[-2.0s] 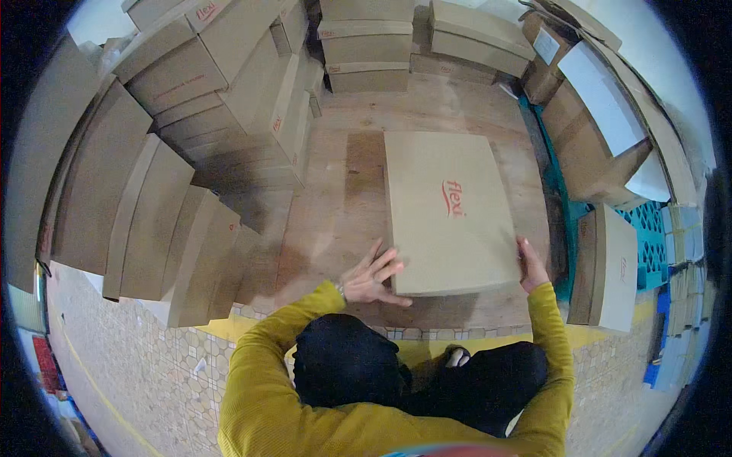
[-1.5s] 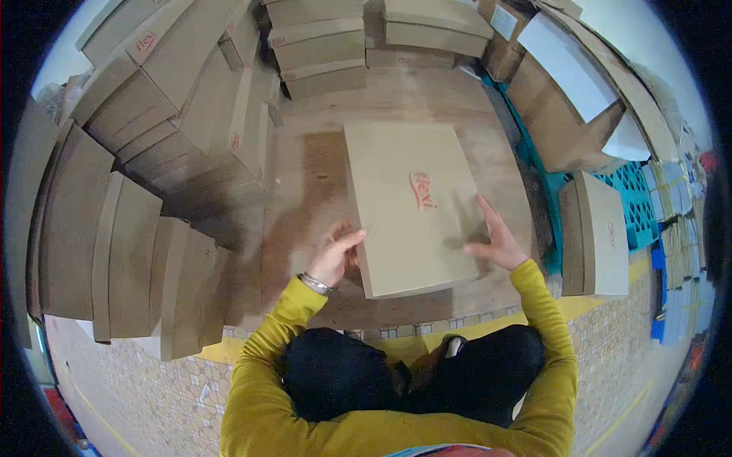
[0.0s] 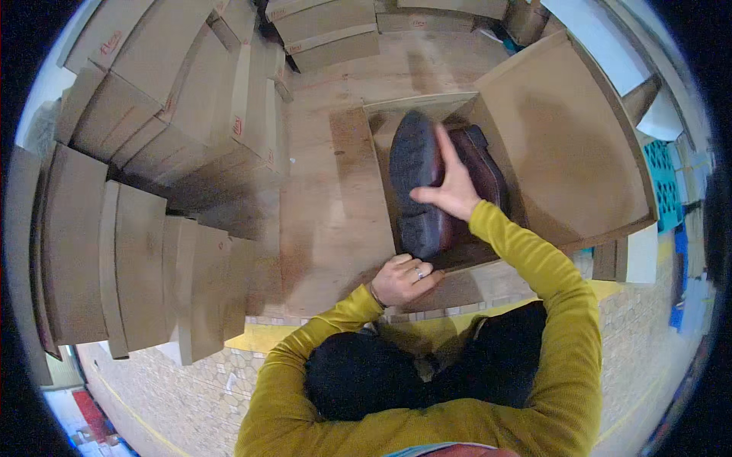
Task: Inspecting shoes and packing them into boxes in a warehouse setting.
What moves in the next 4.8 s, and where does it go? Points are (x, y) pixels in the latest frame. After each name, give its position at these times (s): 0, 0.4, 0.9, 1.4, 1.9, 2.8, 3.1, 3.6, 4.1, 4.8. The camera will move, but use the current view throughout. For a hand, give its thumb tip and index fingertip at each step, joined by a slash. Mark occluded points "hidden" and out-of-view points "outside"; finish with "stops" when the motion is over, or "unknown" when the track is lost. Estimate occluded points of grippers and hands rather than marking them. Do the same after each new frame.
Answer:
tan flexi shoe box: (440, 189) (444, 194) (443, 195) (445, 186) (438, 186) (444, 182) (445, 183) (644, 249) (669, 201) (651, 203)
brown leather boot: (426, 185) (483, 165) (510, 176) (444, 203) (436, 223) hidden hidden hidden hidden hidden
tan flexi shoe box: (132, 74) (132, 74) (132, 74) (132, 74) (132, 74) (132, 74) (132, 74) (132, 74) (123, 72) (109, 69)
left hand: (432, 284)/(439, 274) (435, 290)/(439, 281) (445, 292)/(446, 285) (432, 293)/(441, 286) (441, 288)/(450, 276) (402, 203)/(401, 202) (443, 217)/(451, 210) (645, 259)/(636, 246) (632, 244)/(625, 220) unknown
right hand: (417, 194)/(444, 125) (498, 185)/(498, 106) (545, 195)/(521, 109) (437, 222)/(442, 135) (426, 193)/(434, 154) (532, 214)/(531, 197) (562, 215)/(536, 212) (674, 339)/(666, 321) (685, 268)/(685, 255) unknown

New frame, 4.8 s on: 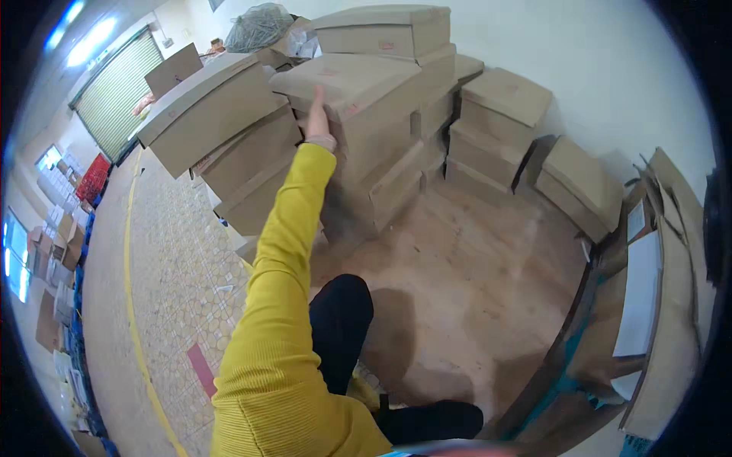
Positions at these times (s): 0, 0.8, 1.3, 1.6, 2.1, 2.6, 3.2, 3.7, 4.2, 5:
tan flexi shoe box: (349, 97) (349, 97) (442, 195) (383, 283) (428, 289) (427, 282) (450, 289) stops
brown leather boot: hidden hidden hidden hidden (451, 310) (451, 310) (451, 310) (462, 307) (451, 304) (428, 258)
left hand: (320, 86)/(328, 92) (299, 122)/(310, 122) (316, 295)/(322, 255) (355, 322)/(369, 305) (392, 333)/(402, 323) (379, 332)/(392, 323) (431, 289)/(442, 266) (451, 310)/(456, 295) (446, 295)/(453, 281) unknown
right hand: outside (444, 301)/(477, 290) (602, 162)/(581, 162) (571, 338)/(563, 330) (479, 353)/(491, 364) (409, 317)/(432, 290) (432, 318)/(462, 305) (452, 315)/(479, 311) (464, 299)/(478, 305) (435, 272)/(462, 254)

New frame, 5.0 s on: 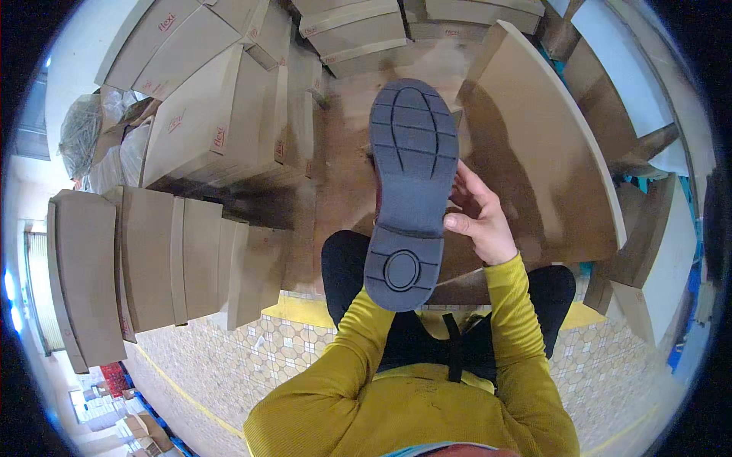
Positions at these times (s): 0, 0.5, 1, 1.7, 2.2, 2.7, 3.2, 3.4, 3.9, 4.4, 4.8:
tan flexi shoe box: (469, 194) (469, 194) (469, 194) (469, 194) (469, 194) (462, 196) (459, 213) (491, 205) (547, 220) (564, 242) (566, 239)
brown leather boot: (409, 192) (439, 207) (471, 234) (467, 212) (471, 215) hidden hidden hidden hidden hidden hidden
right hand: (446, 222)/(453, 159) (477, 257)/(486, 182) (507, 221)/(499, 215) (482, 210)/(495, 186) (540, 246)/(542, 245) (522, 255)/(525, 253) (612, 313)/(606, 321) (620, 305)/(611, 298) (618, 297)/(622, 296) (589, 340)/(606, 342) (549, 308)/(588, 294)

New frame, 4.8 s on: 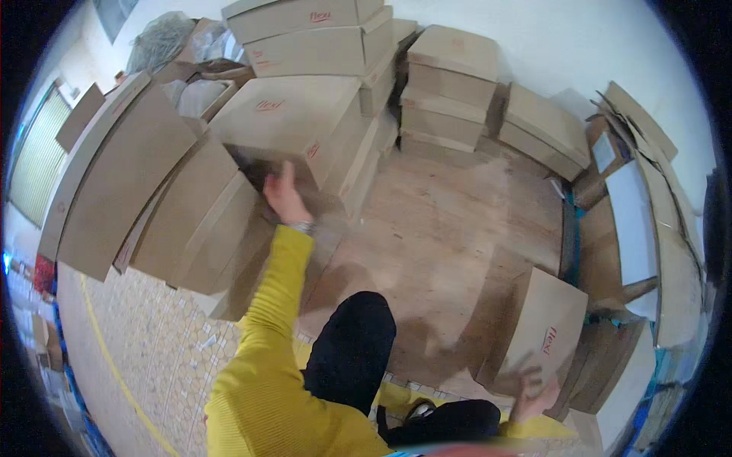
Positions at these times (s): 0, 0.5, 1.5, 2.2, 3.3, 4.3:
tan flexi shoe box: (292, 123) (294, 134) (413, 260) (398, 242) (412, 231) (412, 231)
brown leather boot: hidden hidden hidden (414, 261) (426, 236) (437, 202)
left hand: (290, 168)/(281, 172) (273, 162)/(274, 164) (370, 279)/(371, 275) (459, 332)/(477, 300) (427, 245)/(419, 226) (403, 181)/(426, 179)
right hand: (523, 382)/(555, 376) (485, 397)/(523, 367) (458, 302)/(467, 288) (530, 318)/(556, 295) (444, 262)/(454, 245) (432, 282)/(428, 268)

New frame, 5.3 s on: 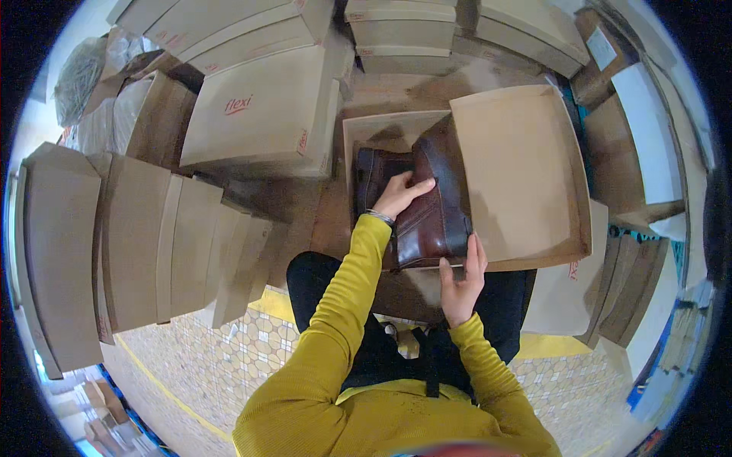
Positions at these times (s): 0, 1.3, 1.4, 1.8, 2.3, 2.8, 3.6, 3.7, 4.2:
tan flexi shoe box: (403, 197) (397, 179) (404, 178) (445, 185) (586, 192) (661, 401) (623, 414) (639, 405) (676, 352)
left hand: (428, 179)/(427, 177) (311, 186)/(330, 178) (359, 199)/(351, 185) (388, 195)/(399, 191) (541, 240)/(546, 217) (658, 381)/(691, 336) (630, 259)/(643, 247) (642, 313)/(657, 311) (644, 356)/(649, 358)
right hand: (445, 262)/(470, 235) (459, 266)/(455, 239) (468, 234)/(473, 221) (512, 218)/(499, 214) (597, 324)/(603, 281) (617, 438)/(629, 423) (594, 433)/(591, 421) (613, 422)/(607, 412) (660, 376)/(654, 372)

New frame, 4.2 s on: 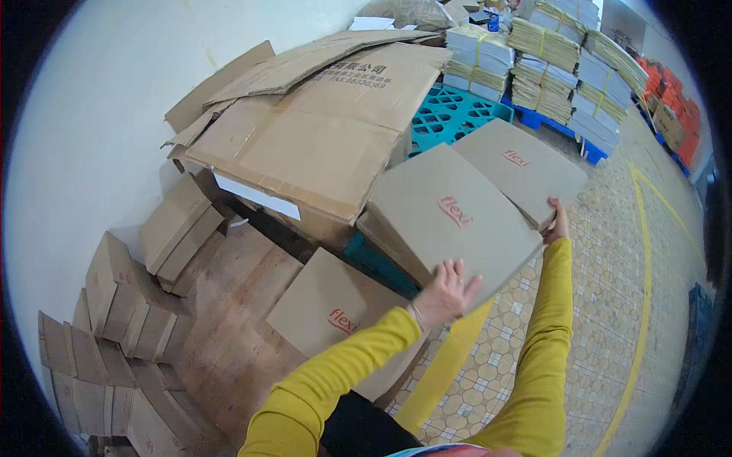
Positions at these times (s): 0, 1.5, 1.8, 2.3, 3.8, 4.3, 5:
tan flexi shoe box: (160, 425) (166, 446) (185, 452) (220, 446) outside stops
brown leather boot: hidden hidden hidden hidden (181, 439) (184, 444) (215, 436)
left hand: (458, 296)/(474, 278) outside outside outside (180, 449)/(168, 425) outside/(162, 434) (208, 430)/(193, 416)
right hand: (552, 195)/(546, 198) (314, 421)/(315, 413) outside outside (210, 425)/(211, 414) (208, 448)/(206, 442) (257, 451)/(262, 438)

